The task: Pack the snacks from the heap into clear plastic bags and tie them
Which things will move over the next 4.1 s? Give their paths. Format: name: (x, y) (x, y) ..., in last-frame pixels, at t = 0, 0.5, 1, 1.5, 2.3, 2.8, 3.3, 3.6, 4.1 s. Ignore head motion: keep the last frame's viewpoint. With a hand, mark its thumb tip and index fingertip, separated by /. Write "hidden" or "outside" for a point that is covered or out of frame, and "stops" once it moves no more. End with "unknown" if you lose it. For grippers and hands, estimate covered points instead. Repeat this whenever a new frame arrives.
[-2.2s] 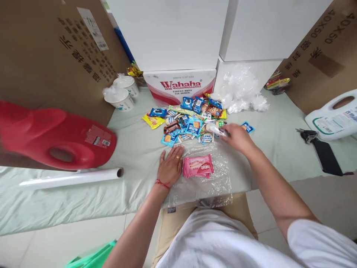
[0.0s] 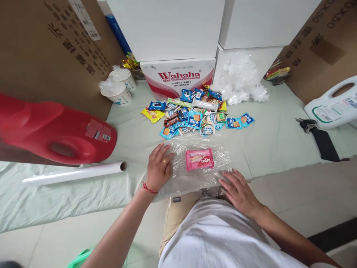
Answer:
clear plastic wrap sheet: (201, 170) (199, 168) (194, 157) (193, 148) (185, 155) (188, 162) (189, 162) (195, 159) (209, 158)
left hand: (169, 159)/(176, 152) (174, 192)/(178, 179) unknown
right hand: (225, 193)/(216, 183) (224, 165)/(221, 167) (220, 149)/(221, 152) (206, 138)/(202, 137) (195, 152)/(196, 153) (199, 167)/(187, 168) (198, 173)/(188, 170) (197, 175)/(189, 172) (231, 143)/(231, 137)

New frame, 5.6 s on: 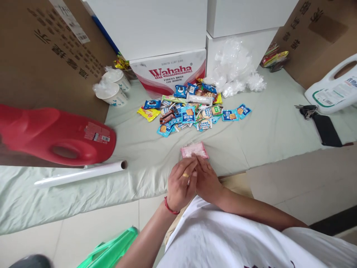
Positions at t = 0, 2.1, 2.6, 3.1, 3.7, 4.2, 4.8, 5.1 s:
pink snack packets: (194, 152) (275, 69) (271, 59) stops
clear plastic wrap sheet: (194, 152) (275, 69) (271, 59) stops
clear plastic wrap sheet: hidden hidden hidden (213, 80) (200, 116) (203, 125) (197, 130) (197, 131)
white paper cup with plastic inside: (110, 94) (110, 94) (110, 94) (110, 94) (110, 94) (110, 94) (124, 93) (168, 112)
right hand: (189, 176)/(187, 158) (277, 63)/(279, 66) (283, 61)/(277, 61) (220, 88)/(218, 91) (204, 115)/(208, 118) (206, 121)/(206, 123) (201, 126)/(201, 125) (204, 120)/(202, 113)

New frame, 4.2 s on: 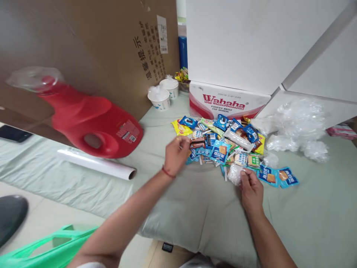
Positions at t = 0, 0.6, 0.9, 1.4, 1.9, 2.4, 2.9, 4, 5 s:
clear plastic wrap sheet: (235, 175) (226, 179) (227, 181) (227, 181) (227, 181) (227, 181) (227, 181) (227, 181) (235, 182)
white paper cup with plastic inside: (160, 99) (172, 103) (203, 143) (277, 210) (294, 143) (304, 151) (306, 169) hidden (352, 191)
left hand: (189, 140)/(190, 142) (172, 112)/(172, 111) (198, 162)/(202, 160) (273, 233)/(288, 247) (244, 190)/(251, 192) (266, 142)/(267, 142) (315, 203)/(316, 177) (207, 179)/(206, 174) (229, 184)/(222, 184)
right hand: (241, 173)/(238, 172) (232, 176)/(230, 172) (243, 178)/(241, 164) (315, 235)/(276, 200) (304, 144)/(312, 143) (316, 155)/(310, 158) (334, 181)/(313, 176) unknown

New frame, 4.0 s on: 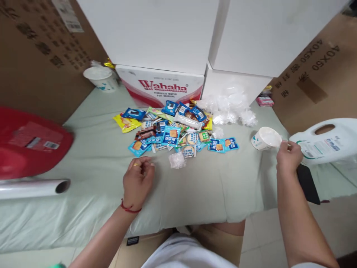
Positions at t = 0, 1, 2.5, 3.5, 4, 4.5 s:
clear plastic wrap sheet: (177, 160) (183, 157) (183, 160) (182, 167) (200, 169) (195, 172)
left hand: (154, 163)/(155, 159) (175, 161)/(173, 163) (175, 160)/(171, 159) (176, 159)/(173, 156) (171, 152)/(172, 158) (179, 162)/(183, 160)

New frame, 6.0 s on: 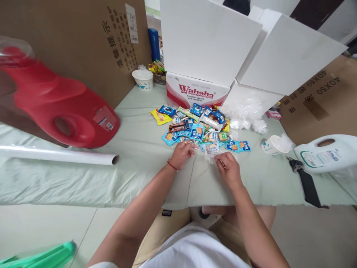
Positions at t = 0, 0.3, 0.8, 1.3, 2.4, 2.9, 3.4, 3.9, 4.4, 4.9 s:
clear plastic wrap sheet: (208, 152) (215, 162) (211, 177) (213, 176) (208, 182) (211, 182) (200, 181) (204, 183) stops
white and blue biscuit packets: (211, 149) (211, 149) (211, 149) (211, 149) (211, 149) (211, 149) (211, 149) (217, 151) (216, 153) (227, 153)
left hand: (194, 145)/(192, 148) (195, 151)/(192, 155) (202, 195)/(198, 204) (209, 182)/(202, 164) (183, 169)/(178, 177) (204, 183)/(209, 183) (188, 166)/(187, 155) (189, 168)/(189, 156) (191, 171)/(190, 157) (192, 172)/(191, 157)
right hand: (218, 160)/(213, 159) (237, 174)/(232, 173) (219, 172)/(219, 170) (222, 176)/(215, 173) (225, 159)/(222, 160) (218, 158)/(215, 160) (235, 157)/(232, 155) (216, 154)/(217, 149) (214, 156)/(217, 146) (223, 156)/(228, 152)

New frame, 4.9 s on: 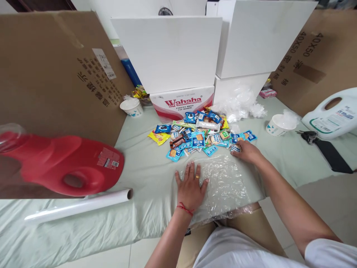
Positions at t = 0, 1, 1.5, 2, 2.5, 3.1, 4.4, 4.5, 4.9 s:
white and blue biscuit packets: (235, 148) (214, 136) (228, 132) (231, 131) (209, 182) (210, 181) (211, 180) (211, 180) hidden
green-edged biscuit packet: (225, 135) hidden hidden hidden hidden hidden (226, 141) (228, 150) (210, 181)
right hand: (232, 152)/(235, 146) (216, 140)/(218, 135) (224, 138)/(227, 130) (229, 137)/(231, 128) (214, 187)/(204, 174) (214, 187)/(208, 173) (228, 141)/(227, 145) (231, 147)/(230, 155) (215, 176)/(218, 181)

